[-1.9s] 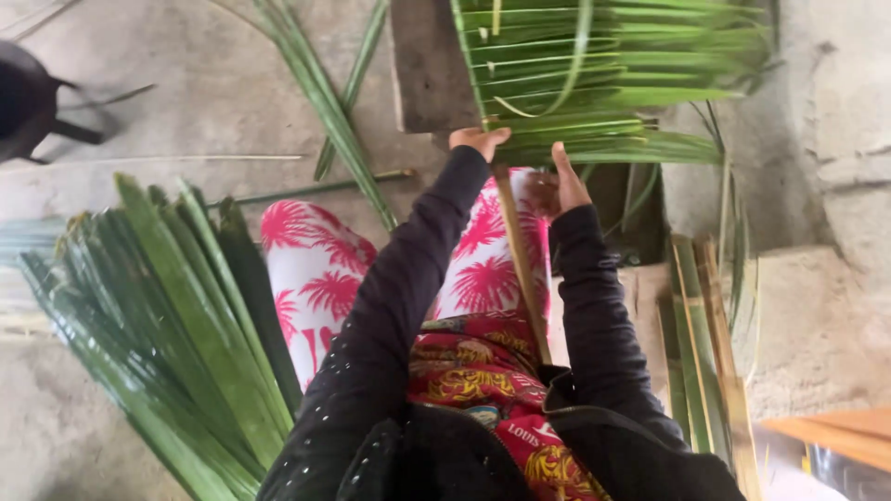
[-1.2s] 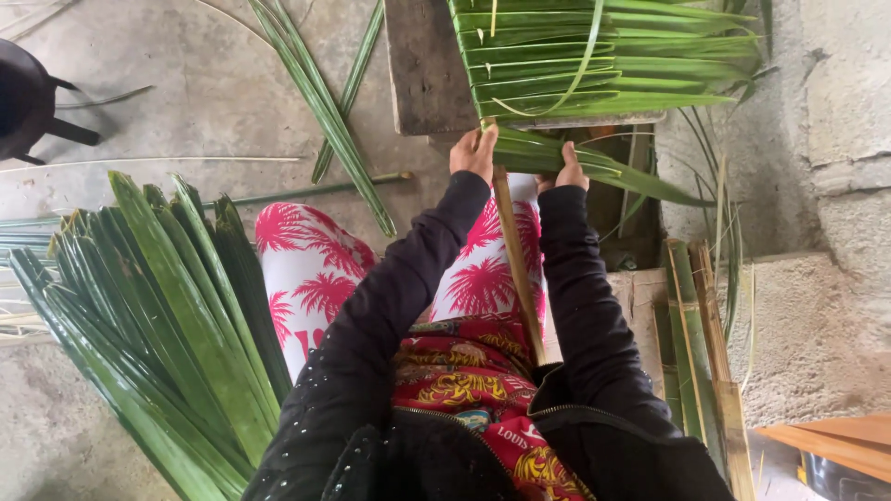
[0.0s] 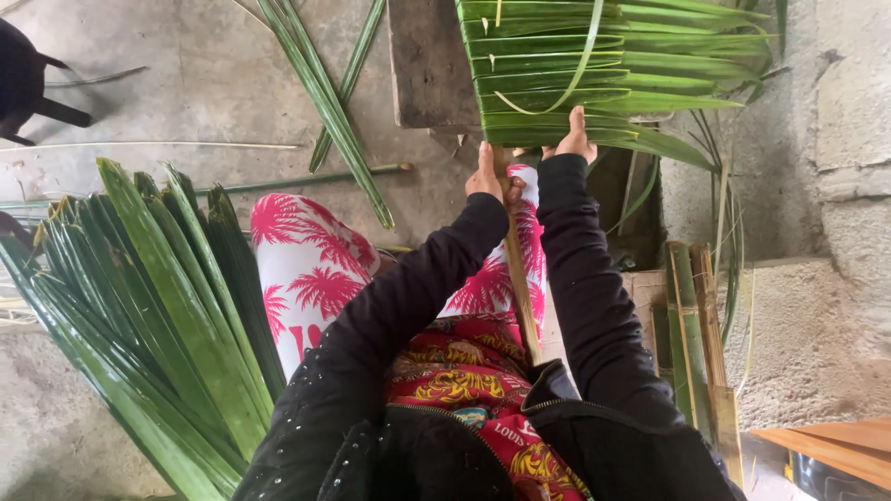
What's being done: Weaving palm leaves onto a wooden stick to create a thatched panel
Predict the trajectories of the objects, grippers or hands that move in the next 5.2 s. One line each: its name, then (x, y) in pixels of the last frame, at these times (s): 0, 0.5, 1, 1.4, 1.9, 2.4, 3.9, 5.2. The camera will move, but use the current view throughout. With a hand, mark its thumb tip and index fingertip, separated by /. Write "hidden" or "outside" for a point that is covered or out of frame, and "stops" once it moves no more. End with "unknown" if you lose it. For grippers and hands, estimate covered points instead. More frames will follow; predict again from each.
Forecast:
thin pale stitching strip: (593, 31) (593, 31) (593, 31) (593, 31) (593, 31) (563, 6) (567, 14) outside
left hand: (480, 144)/(504, 164) (492, 108)/(481, 121) (491, 113)/(488, 130) (491, 115)/(487, 130) (464, 79)/(454, 78) (483, 29)/(484, 34) (486, 99)/(484, 99) (489, 135)/(488, 123)
right hand: (581, 99)/(587, 131) (582, 103)/(586, 131) (576, 100)/(571, 124) (532, 103)/(514, 118) (514, 114)/(509, 111) (511, 120)/(505, 135) (512, 117)/(508, 118) (501, 102)/(515, 120)

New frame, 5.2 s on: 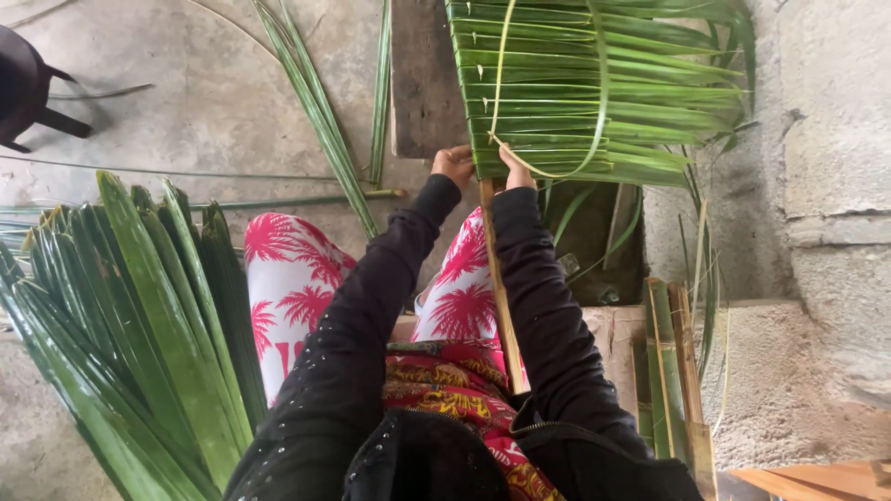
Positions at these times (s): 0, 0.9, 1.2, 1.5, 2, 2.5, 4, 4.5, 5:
thin pale stitching strip: (596, 21) (550, 33) (551, 44) (551, 72) (548, 54) (549, 57) hidden (547, 25) (506, 13)
left hand: (482, 159)/(482, 148) (465, 164)/(471, 160) (480, 171)/(484, 166) stops
right hand: (496, 129)/(508, 147) (502, 129)/(509, 146) (501, 131)/(507, 139) (495, 129)/(504, 138) (495, 129)/(502, 133) (498, 127)/(507, 139) (507, 141)/(503, 150) stops

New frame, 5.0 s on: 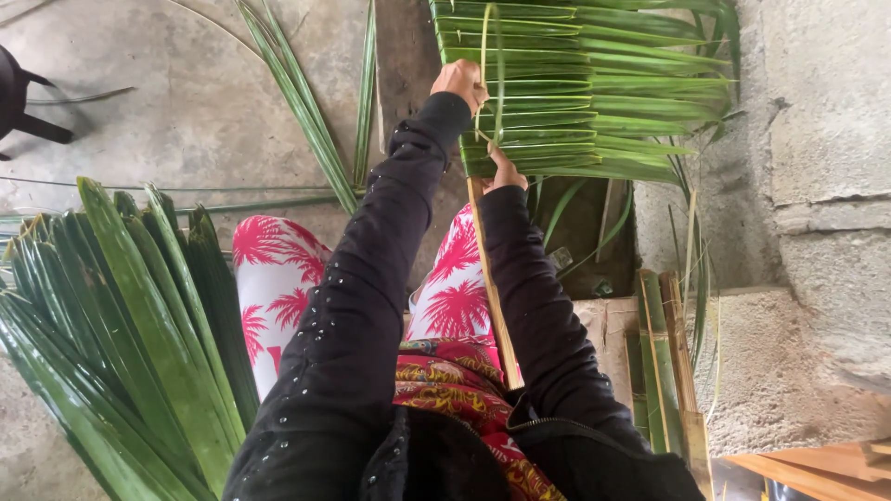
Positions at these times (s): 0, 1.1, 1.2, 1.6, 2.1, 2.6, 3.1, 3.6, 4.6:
palm leaf panel on a wooden stick: (560, 90) (553, 89) (549, 87) (552, 84) (551, 86) (550, 86) (537, 83) (541, 60) (517, 57)
folded green palm leaf: (564, 161) (558, 165) (555, 163) (556, 160) (554, 158) (554, 163) (538, 167) (536, 139) (520, 150)
thin pale stitching strip: (494, 11) (506, 24) (508, 27) (562, 74) (583, 113) (582, 125) (550, 81) stops
left hand: (479, 90)/(474, 93) (491, 165)/(486, 168) (498, 178)/(494, 178) (522, 210)/(536, 191) (528, 258)/(536, 255) (541, 270)/(547, 253) (376, 232)/(370, 230) (395, 241)/(395, 240) (179, 291)/(170, 297)
right hand: (497, 144)/(497, 162) (480, 139)/(489, 158) (478, 160)/(492, 150) (493, 150)/(493, 152) (489, 137)/(502, 160) (495, 134)/(486, 148) (482, 186)/(465, 186) (482, 149)/(466, 150) (503, 155)/(485, 158)

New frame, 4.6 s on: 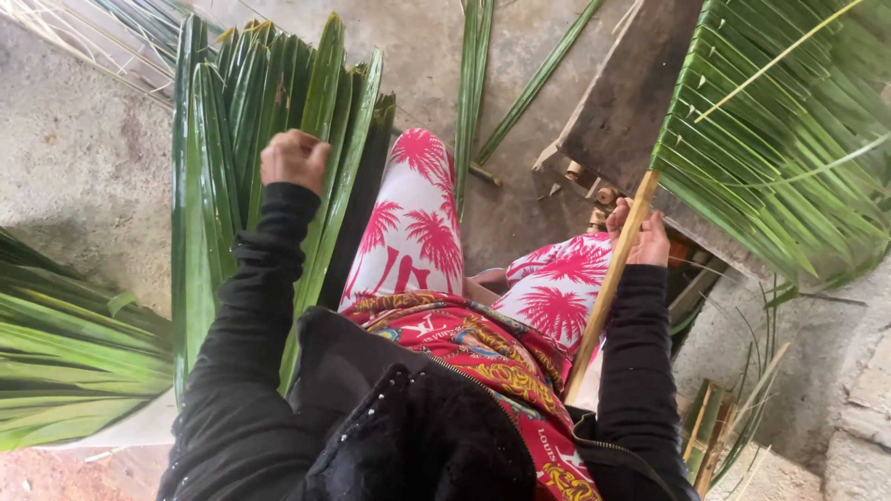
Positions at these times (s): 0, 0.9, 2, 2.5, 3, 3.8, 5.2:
palm leaf panel on a wooden stick: (766, 132) (766, 130) (806, 156) stops
pair of long green palm leaves: (315, 160) (306, 185) (270, 163) (459, 125) (803, 57) (611, 125) (638, 149)
left hand: (325, 146)/(314, 146) (331, 164)/(308, 150) (253, 86)/(257, 85) unknown
right hand: (661, 208)/(639, 201) (660, 208)/(644, 205) (685, 233)/(680, 227) (632, 178)/(620, 179) (667, 182)/(670, 132) (643, 188)/(664, 158) (646, 181)/(652, 171)

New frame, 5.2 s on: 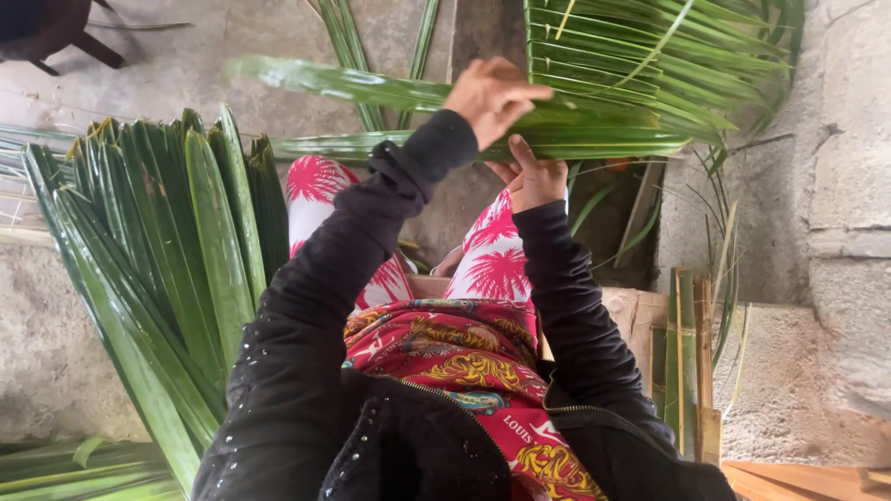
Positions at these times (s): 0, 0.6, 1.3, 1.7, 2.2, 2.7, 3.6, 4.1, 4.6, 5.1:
palm leaf panel on a wooden stick: (633, 67) (633, 67) (633, 67) (633, 67) (633, 67) (667, 97) (645, 95) (644, 91) (639, 93) (648, 91)
pair of long green palm leaves: (487, 122) (456, 128) (456, 132) (452, 134) (464, 117) (460, 144) (450, 132) (564, 150) (582, 161) (611, 160)
left hand: (529, 106)/(548, 95) (535, 116)/(553, 105) (542, 118)/(558, 108) (543, 122)/(558, 111) (507, 153)/(520, 117) (506, 164)/(532, 139) (504, 137)/(495, 139) (539, 132)/(515, 146) (529, 129)/(514, 136) (540, 123)/(523, 127)
right hand: (519, 143)/(522, 129) (517, 143)/(523, 132) (518, 146)/(522, 136) (519, 149)/(521, 138) (583, 151)/(577, 149) (578, 141)/(574, 150) (547, 130)/(564, 160) (542, 133)/(561, 164) (543, 132)/(560, 161) (644, 132)/(590, 156)

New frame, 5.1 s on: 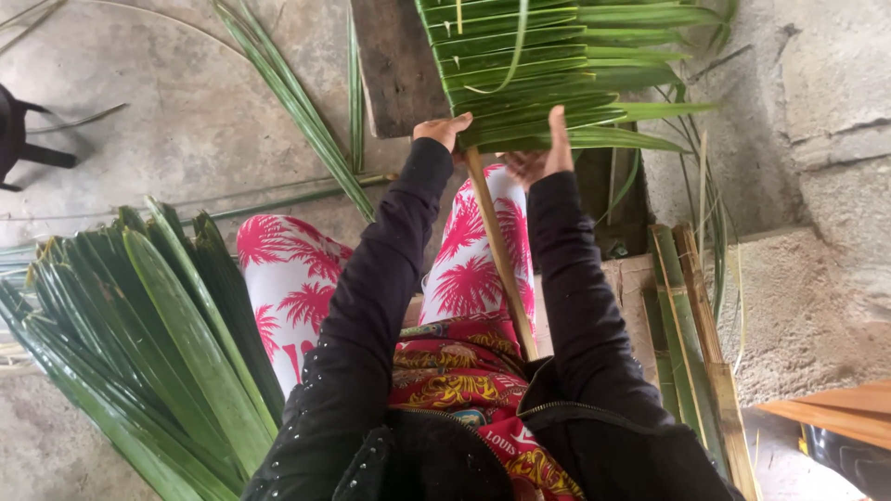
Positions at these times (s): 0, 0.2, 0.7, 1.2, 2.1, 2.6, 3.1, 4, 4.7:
palm leaf panel on a wooden stick: (543, 67) (545, 61) (541, 53) (533, 37) (532, 46) (529, 47) (530, 54) (538, 60) (539, 58)
pair of long green palm leaves: (550, 131) (554, 114) (556, 117) (555, 136) (552, 119) (547, 116) (548, 112) stops
left hand: (472, 113)/(459, 121) (472, 111)/(464, 119) (471, 111)/(460, 117) (478, 106)/(461, 108) (441, 132)/(479, 149) (440, 136)/(478, 148) (438, 132)/(481, 147) (453, 98)/(445, 119) (452, 96)/(447, 111)
right hand: (564, 99)/(525, 135) (555, 77)/(554, 117) (542, 91)/(563, 116) (547, 112)/(558, 139) (544, 94)/(556, 118) (548, 92)/(559, 118) (541, 87)/(554, 113) (535, 94)/(524, 105) (479, 99)/(457, 111)

